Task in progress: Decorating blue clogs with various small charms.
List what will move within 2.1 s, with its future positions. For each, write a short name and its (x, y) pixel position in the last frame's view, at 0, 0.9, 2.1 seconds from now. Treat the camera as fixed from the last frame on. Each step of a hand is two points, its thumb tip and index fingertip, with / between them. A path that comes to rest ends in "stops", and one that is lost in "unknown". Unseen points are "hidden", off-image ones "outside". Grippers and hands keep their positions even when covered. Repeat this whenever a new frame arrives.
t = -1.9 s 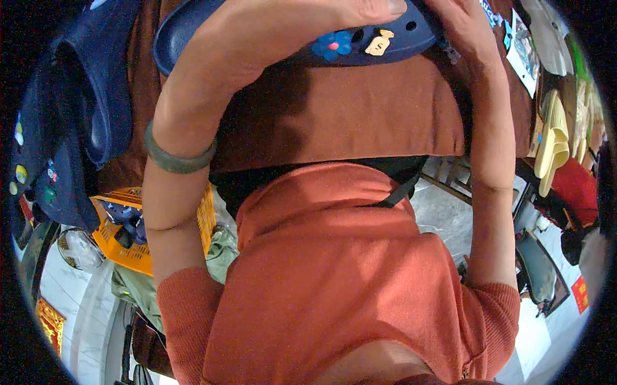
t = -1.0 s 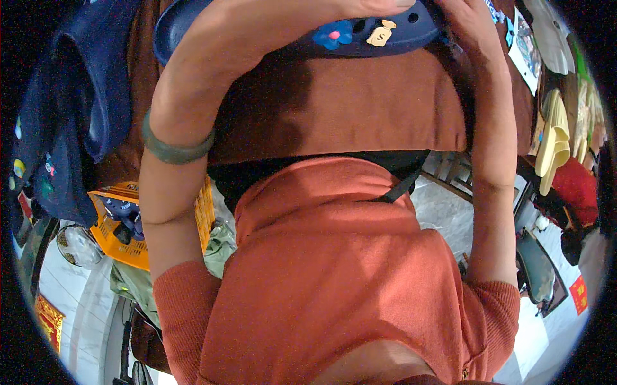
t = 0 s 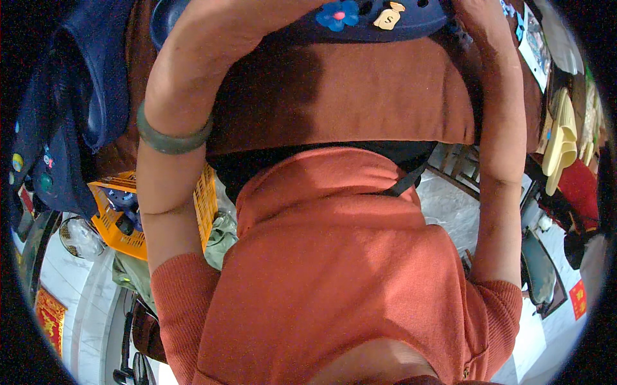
navy clog with money bag charm: (313, 23) (314, 30) (336, 30)

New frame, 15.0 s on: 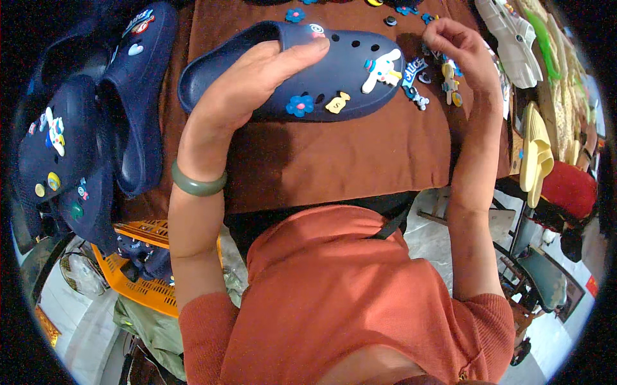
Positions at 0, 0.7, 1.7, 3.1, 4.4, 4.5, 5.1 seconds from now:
navy clog with money bag charm: (292, 72) (289, 72) (297, 86) (296, 92) (306, 95) (302, 91) (302, 90)
pale blue heart charm: hidden (426, 34) (371, 57) (376, 69) (388, 79) (395, 80) (385, 77)
left hand: (326, 44)/(335, 55) (334, 64)/(345, 62) (346, 88)/(353, 81) (342, 69)/(353, 74) (352, 99)/(359, 84) (354, 101)/(363, 86) (346, 103)/(341, 83)
right hand: (427, 43)/(426, 39) (425, 39)/(418, 29) (366, 61)/(360, 50) (373, 70)/(365, 41) (389, 80)/(377, 46) (395, 82)/(369, 51) (384, 81)/(375, 47)

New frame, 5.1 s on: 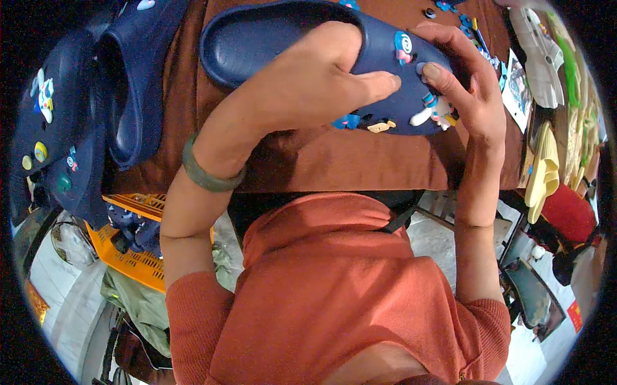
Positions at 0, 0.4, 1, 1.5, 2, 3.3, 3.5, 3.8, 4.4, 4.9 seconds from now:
navy clog with money bag charm: (337, 65) (349, 64) (353, 58) (332, 45) (317, 43) hidden hidden hidden hidden hidden
pale blue heart charm: (422, 69) (417, 69) (396, 32) (396, 32) (396, 32) hidden hidden hidden hidden hidden
navy clog with round yellow charm: hidden hidden hidden hidden hidden hidden hidden hidden (399, 14) (371, 64)
left hand: (378, 88)/(374, 67) (382, 87)/(383, 62) (390, 66)/(393, 59) (367, 34)/(368, 38) (374, 21)/(367, 43) outside unknown
right hand: (422, 73)/(414, 36) (419, 71)/(409, 34) (447, 24)/(428, 20) (454, 39)/(451, 43) (443, 19)/(445, 19) (400, 28)/(406, 30) (397, 25)/(402, 27) (396, 27)/(400, 26) (431, 24)/(429, 12) (457, 13)/(464, 6)

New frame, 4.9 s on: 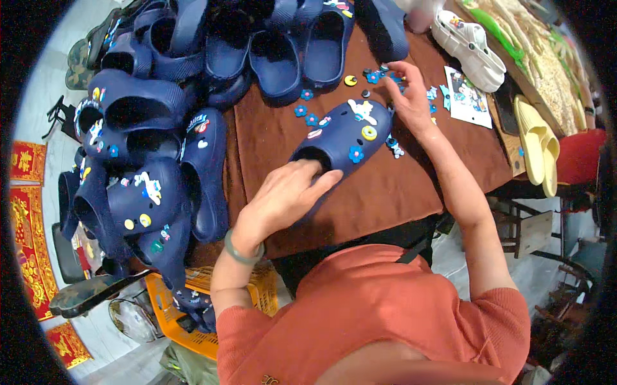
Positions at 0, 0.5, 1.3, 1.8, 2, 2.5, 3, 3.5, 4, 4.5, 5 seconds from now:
navy clog with round yellow charm: (333, 154) (332, 154) (335, 160) (332, 174) (331, 176) (331, 175) (320, 165) (314, 156) (315, 159) (314, 158) (310, 162)
navy clog: (384, 27) (374, 14) (362, 45) stops
bunch of blue flower charms: (307, 109) (307, 109) (307, 109) (301, 111) (315, 110) (373, 104) (390, 94) stops
left hand: (335, 183)/(318, 175) (360, 169)/(338, 150) (348, 184)/(337, 175) (347, 205)/(328, 194) (349, 206)/(328, 194) (350, 204)/(322, 195) (334, 194)/(314, 186) (334, 147)/(343, 137) (340, 155)/(351, 147) (339, 153)/(351, 149) (334, 152)/(346, 146)
right hand: (385, 78)/(390, 66) (384, 44)/(398, 35) (357, 83)/(349, 89) (308, 124)/(295, 111) (318, 114)/(311, 106) (399, 118)/(379, 109) (400, 157)/(382, 129) (339, 114)/(337, 107) (341, 123)/(356, 113) (365, 113)/(383, 110) (358, 156)/(333, 122)

